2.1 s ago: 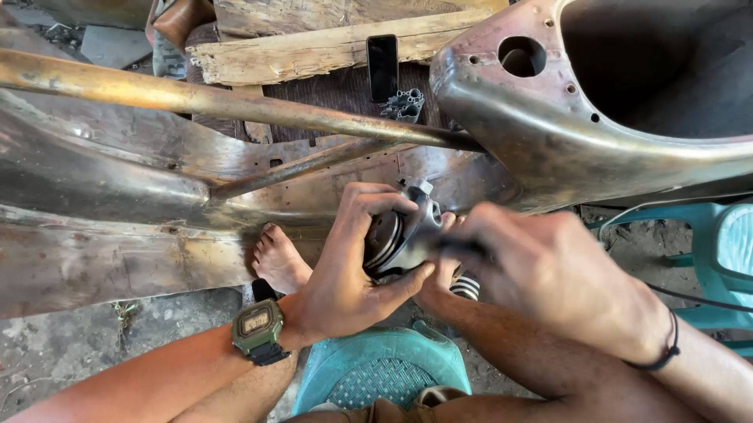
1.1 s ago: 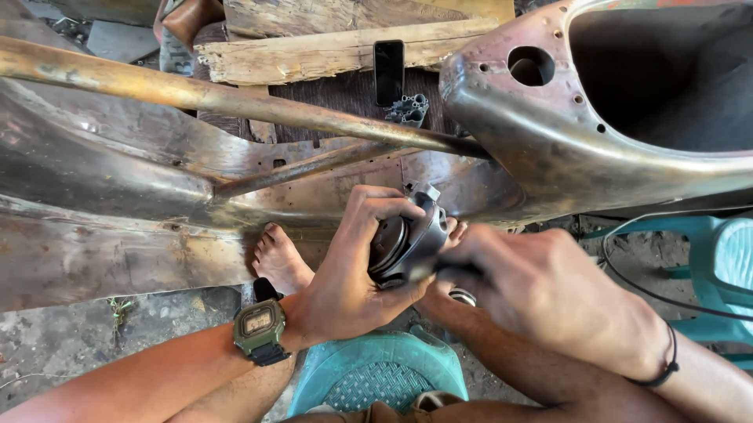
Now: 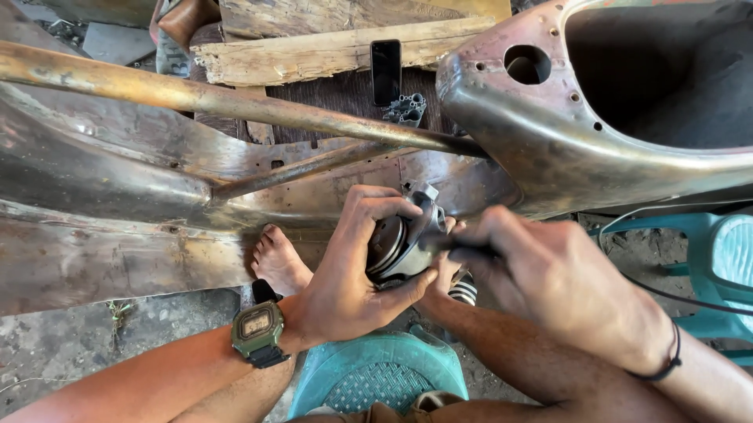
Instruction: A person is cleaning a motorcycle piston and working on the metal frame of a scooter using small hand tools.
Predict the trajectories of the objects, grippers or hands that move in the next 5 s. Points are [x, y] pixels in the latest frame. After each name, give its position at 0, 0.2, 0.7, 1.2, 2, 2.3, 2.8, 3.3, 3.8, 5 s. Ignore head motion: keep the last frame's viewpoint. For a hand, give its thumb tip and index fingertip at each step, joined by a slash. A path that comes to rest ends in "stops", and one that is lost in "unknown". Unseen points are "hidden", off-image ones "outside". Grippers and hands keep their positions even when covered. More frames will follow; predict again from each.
small black-handled wire brush: [459, 244] [460, 246] [437, 280] [454, 259] [461, 244] [459, 253] [463, 234] [456, 259] [441, 273] [457, 257]
right hand: [459, 265]/[465, 242] [452, 264]/[471, 253] [447, 288]/[442, 266] [454, 272]/[473, 264] [459, 261]/[480, 252] [453, 274]/[457, 243] [460, 251]/[473, 232] [447, 270]/[451, 254] [436, 293]/[449, 266] [453, 266]/[453, 253]

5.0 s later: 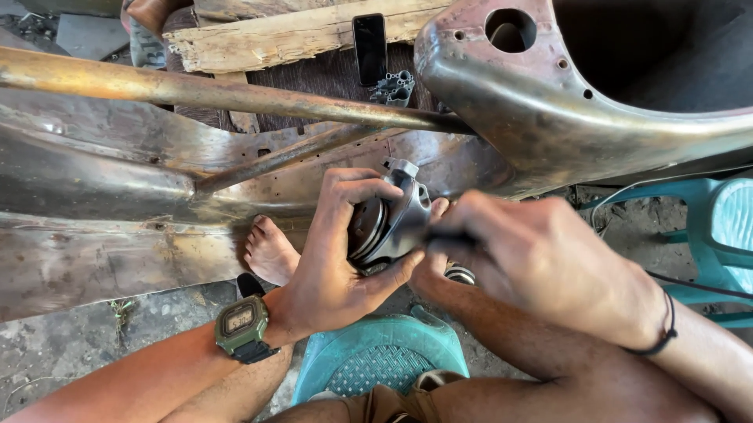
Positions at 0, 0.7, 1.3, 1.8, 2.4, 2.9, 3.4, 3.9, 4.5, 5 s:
small black-handled wire brush: [441, 241] [454, 219] [450, 231] [452, 221] [457, 211] [452, 231] [436, 254] [443, 248] [437, 256] [452, 212]
right hand: [438, 251]/[436, 237] [450, 238]/[454, 215] [451, 250]/[477, 240] [445, 237]/[448, 215] [455, 232]/[472, 209] [444, 245]/[472, 239] [433, 268]/[431, 245] [440, 267]/[437, 245] [438, 268]/[436, 252] [454, 236]/[468, 217]

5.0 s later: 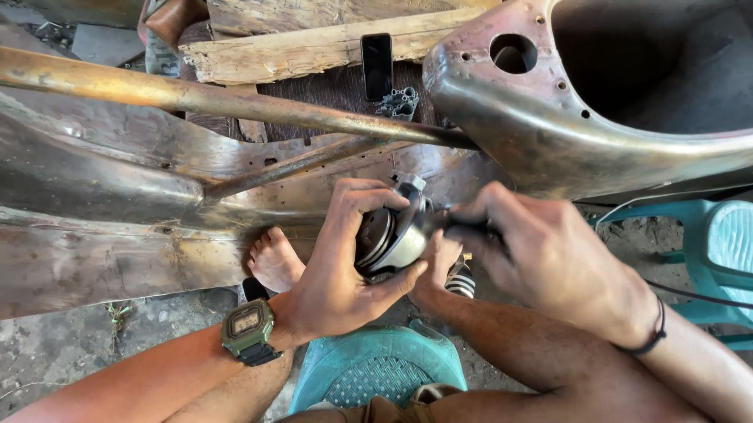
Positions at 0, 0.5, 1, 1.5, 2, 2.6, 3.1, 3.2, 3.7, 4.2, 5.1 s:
round grey metal piston part: [393, 234] [391, 230] [392, 230] [387, 228] [388, 228] [388, 230] [384, 231] [379, 231] [382, 232] [384, 232] [405, 292]
small black-handled wire brush: [456, 221] [434, 254] [427, 262] [447, 235] [445, 223] [452, 217] [427, 260] [442, 228] [437, 245] [431, 255] [483, 331]
left hand: [423, 263]/[403, 204] [415, 262]/[400, 202] [413, 263]/[399, 202] [414, 258]/[395, 199] [416, 256]/[398, 200] [415, 260]/[396, 201] [408, 268]/[393, 204] [412, 265]/[390, 202] [409, 264]/[390, 203] [409, 267]/[395, 204] [435, 339]/[409, 264]
right hand: [458, 244]/[472, 225] [433, 268]/[429, 251] [433, 274]/[438, 252] [446, 247]/[458, 238] [445, 236]/[457, 219] [456, 235]/[463, 210] [425, 273]/[424, 257] [440, 247]/[457, 228] [430, 257]/[438, 245] [430, 274]/[433, 244] [472, 341]/[496, 312]

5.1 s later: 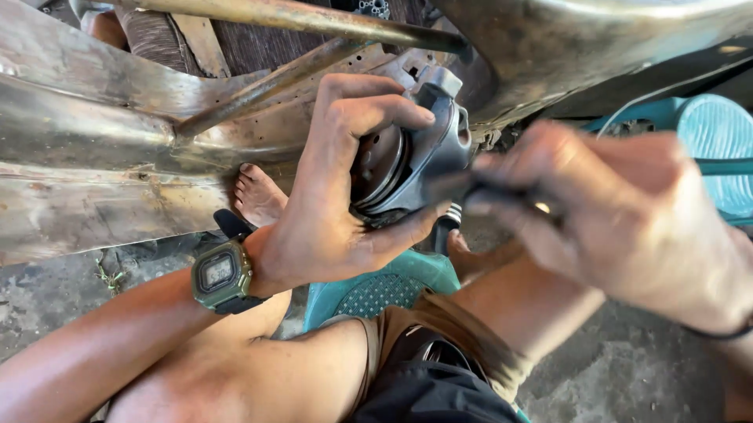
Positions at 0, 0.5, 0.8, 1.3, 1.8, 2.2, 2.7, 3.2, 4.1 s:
round grey metal piston part: [412, 153] [398, 136] outside outside outside outside outside outside [326, 71]
small black-handled wire brush: [488, 188] [538, 111] [410, 211] [407, 254] [380, 209] [383, 211] [417, 166] [429, 99] [444, 88]
teal plastic stool with perforated seat: [379, 296] [379, 296] [379, 296] [390, 291] [377, 248] [370, 236] [402, 186] stops
left hand: [444, 198]/[414, 118] [435, 182]/[400, 94] [414, 12]/outside outside outside outside unknown
right hand: [478, 199]/[499, 168] [493, 145]/[525, 115] [410, 225]/[419, 222] [405, 259]/[413, 268] [382, 208]/[388, 215] [384, 212]/[389, 213] [411, 175]/[421, 164] [426, 105]/[427, 105] [434, 93]/[447, 87]

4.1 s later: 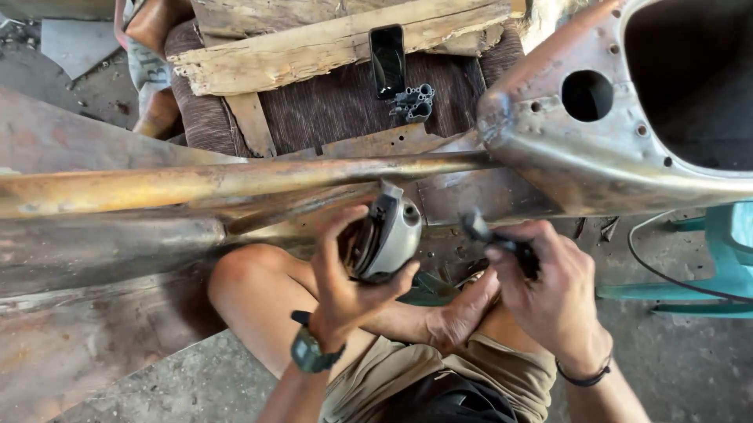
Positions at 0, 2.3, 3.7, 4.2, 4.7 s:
round grey metal piston part: [385, 235] [193, 160] [152, 211] [297, 284] [509, 335]
small black-handled wire brush: [504, 244] [675, 132] [664, 155] outside [580, 329]
left hand: [413, 267]/[359, 214] [257, 150]/[139, 109] [137, 168]/[227, 217] [346, 296]/[249, 263] [546, 364]/[499, 299]
right hand: [493, 250]/[507, 242] [627, 150]/[637, 128] [647, 156]/[676, 154] outside/[722, 150] [593, 352]/[596, 328]

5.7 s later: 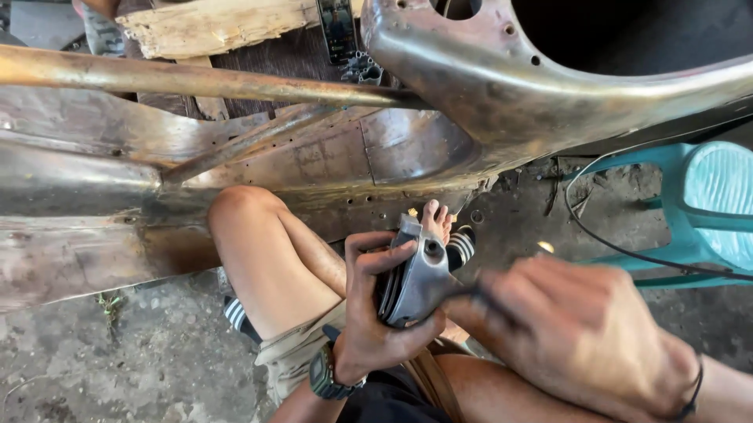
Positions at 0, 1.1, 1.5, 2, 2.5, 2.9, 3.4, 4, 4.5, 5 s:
round grey metal piston part: [415, 275] [427, 305] [433, 309] [439, 318] [447, 321] [440, 321] [442, 323] [433, 309] stops
small black-handled wire brush: [480, 296] [469, 336] [468, 347] [501, 353] [509, 352] [513, 335] [511, 353] [480, 340] [486, 337] [492, 330]
left hand: [438, 305]/[408, 246] [452, 335]/[419, 279] [459, 348]/[427, 283] [473, 361]/[431, 292] [476, 366]/[440, 290] [468, 363]/[432, 284] [478, 359]/[437, 285] [458, 340]/[424, 273] [464, 335]/[421, 273] [465, 332]/[421, 274]
right hand: [451, 319]/[490, 305] [490, 339]/[479, 322] [505, 344]/[501, 354] [489, 326]/[530, 345] [480, 353]/[535, 343] [485, 340]/[538, 326] [484, 338]/[544, 348] [500, 341]/[505, 340] [502, 345]/[486, 336] [484, 338]/[499, 332]

